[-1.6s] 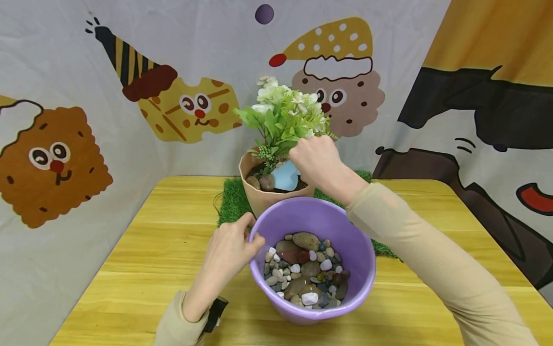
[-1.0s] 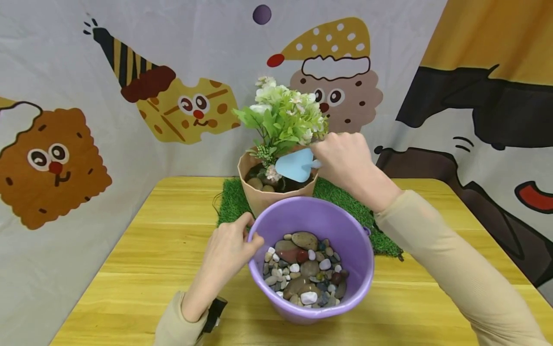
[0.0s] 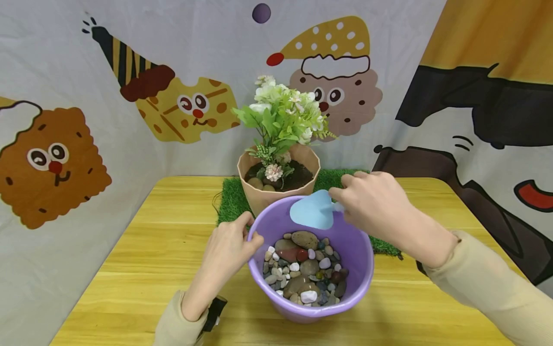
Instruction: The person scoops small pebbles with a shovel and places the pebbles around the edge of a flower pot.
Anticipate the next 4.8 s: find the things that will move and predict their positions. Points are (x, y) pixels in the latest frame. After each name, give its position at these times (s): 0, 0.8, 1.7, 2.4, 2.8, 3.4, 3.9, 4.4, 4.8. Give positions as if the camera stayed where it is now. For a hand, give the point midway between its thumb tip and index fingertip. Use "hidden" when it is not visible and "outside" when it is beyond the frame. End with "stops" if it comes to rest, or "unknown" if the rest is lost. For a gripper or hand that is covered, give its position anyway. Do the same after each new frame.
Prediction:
light blue plastic shovel: (316, 210) (314, 243) (289, 258) (290, 268) (294, 266) (300, 236) (312, 201) (318, 173) (319, 167)
small gray-brown pebble: hidden hidden hidden hidden (266, 276) (270, 242) (283, 203) (292, 173) (293, 174)
right hand: (347, 201) (335, 229) (305, 252) (312, 260) (321, 255) (331, 226) (342, 196) (349, 171) (348, 164)

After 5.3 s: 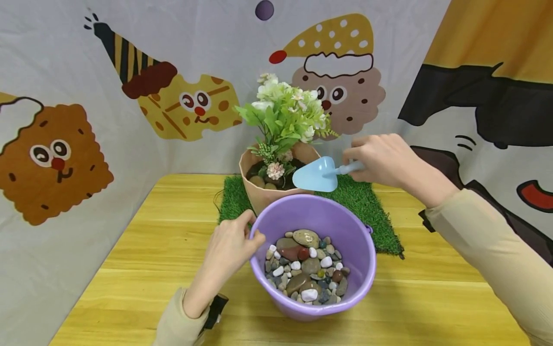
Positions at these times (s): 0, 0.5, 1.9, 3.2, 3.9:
light blue plastic shovel: (321, 174) (323, 216) (319, 274) (317, 254) (324, 224)
large rounded tan stone with small pebbles: (308, 285) (308, 285) (311, 290) (300, 267) (306, 229)
right hand: (353, 170) (354, 207) (337, 258) (340, 242) (351, 217)

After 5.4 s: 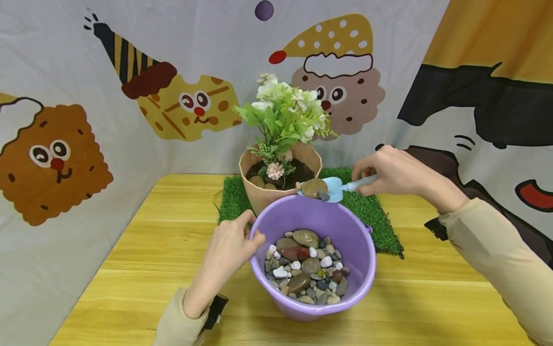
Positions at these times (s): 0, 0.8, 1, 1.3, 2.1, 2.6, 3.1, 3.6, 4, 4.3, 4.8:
light blue plastic shovel: (334, 189) (328, 170) (328, 170) (328, 169) (328, 167) (329, 181) (329, 211) (327, 252) (316, 258) (307, 256) (301, 261)
large rounded tan stone with small pebbles: (314, 188) (311, 170) (311, 170) (311, 170) (299, 177) stops
right hand: (359, 187) (349, 169) (348, 168) (347, 167) (355, 165) (363, 180) (364, 207) (352, 238) (339, 246) (325, 249) (315, 252)

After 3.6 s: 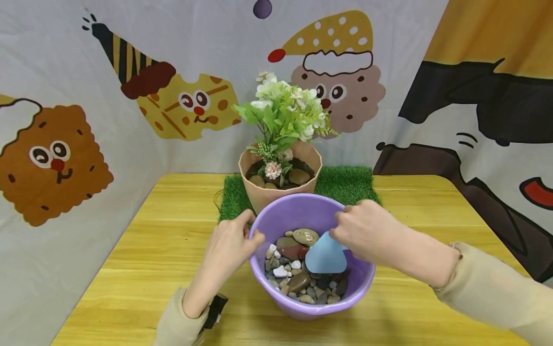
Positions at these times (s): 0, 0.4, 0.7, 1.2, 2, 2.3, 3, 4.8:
light blue plastic shovel: (327, 253) (315, 258) (306, 256) (300, 261) (312, 266) (307, 275) (304, 268) (326, 212)
elongated brown stone with a small pebble: (299, 282) (299, 282) (299, 282) (299, 282) (299, 287) (288, 290) (283, 282) (304, 213)
right hand: (351, 238) (338, 247) (324, 249) (314, 253) (329, 250) (330, 258) (328, 254) (356, 204)

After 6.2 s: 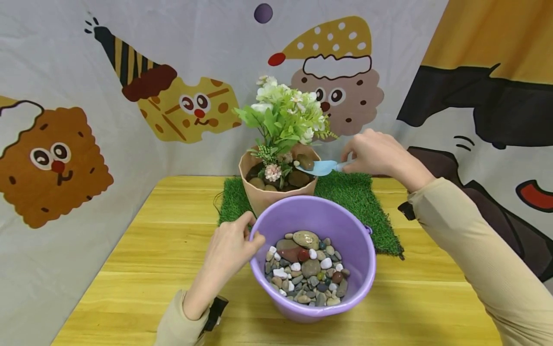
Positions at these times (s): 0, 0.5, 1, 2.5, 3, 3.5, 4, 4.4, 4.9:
light blue plastic shovel: (324, 167) (323, 168) (325, 164) (334, 236) (331, 243) (328, 242) (330, 243) (328, 242) (332, 259)
right hand: (343, 167) (342, 168) (349, 164) (360, 226) (353, 231) (350, 231) (349, 228) (344, 228) (340, 238)

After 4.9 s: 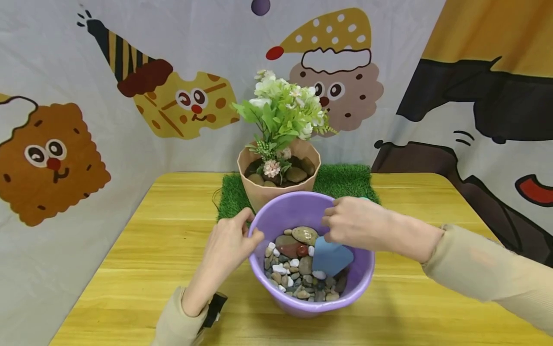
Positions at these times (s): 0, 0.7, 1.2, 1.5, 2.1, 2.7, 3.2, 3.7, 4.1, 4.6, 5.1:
light blue plastic shovel: (331, 256) (325, 265) (322, 267) (321, 272) (320, 284) (296, 269) (293, 259) (297, 243) (306, 227) (320, 199) (323, 180)
scoopful of small white and gray pebbles: hidden hidden hidden hidden hidden (278, 267) (274, 263) (275, 246) (286, 226) (300, 195) (304, 174)
right hand: (339, 234) (343, 244) (348, 250) (345, 255) (341, 271) (319, 265) (318, 252) (324, 235) (337, 219) (349, 197) (349, 182)

